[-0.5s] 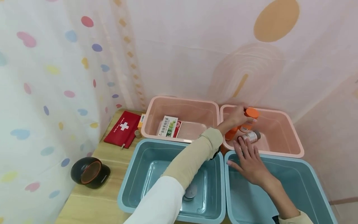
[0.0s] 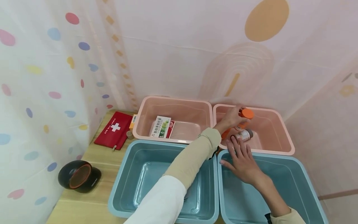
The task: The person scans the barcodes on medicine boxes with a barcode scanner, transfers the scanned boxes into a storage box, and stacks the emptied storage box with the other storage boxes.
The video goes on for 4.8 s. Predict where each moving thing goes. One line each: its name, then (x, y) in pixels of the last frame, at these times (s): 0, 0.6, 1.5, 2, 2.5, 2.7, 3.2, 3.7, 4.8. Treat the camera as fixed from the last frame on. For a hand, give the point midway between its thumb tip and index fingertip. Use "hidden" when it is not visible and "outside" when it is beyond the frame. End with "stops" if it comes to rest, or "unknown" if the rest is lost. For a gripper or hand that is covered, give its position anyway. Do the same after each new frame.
orange medicine bottle: (244, 118) (235, 123) (234, 126) stops
gray-capped medicine bottle: (183, 194) (183, 194) (183, 194) (183, 194) (183, 194) (183, 194) (183, 194) (179, 196) (82, 179)
left hand: (238, 114) (229, 118) (186, 151) (178, 186) (178, 186) (179, 187) (176, 180) (176, 192) (77, 168)

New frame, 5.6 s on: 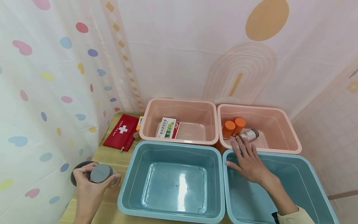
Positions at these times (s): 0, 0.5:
gray-capped medicine bottle: (105, 175) (142, 121)
left hand: (99, 167) (139, 115)

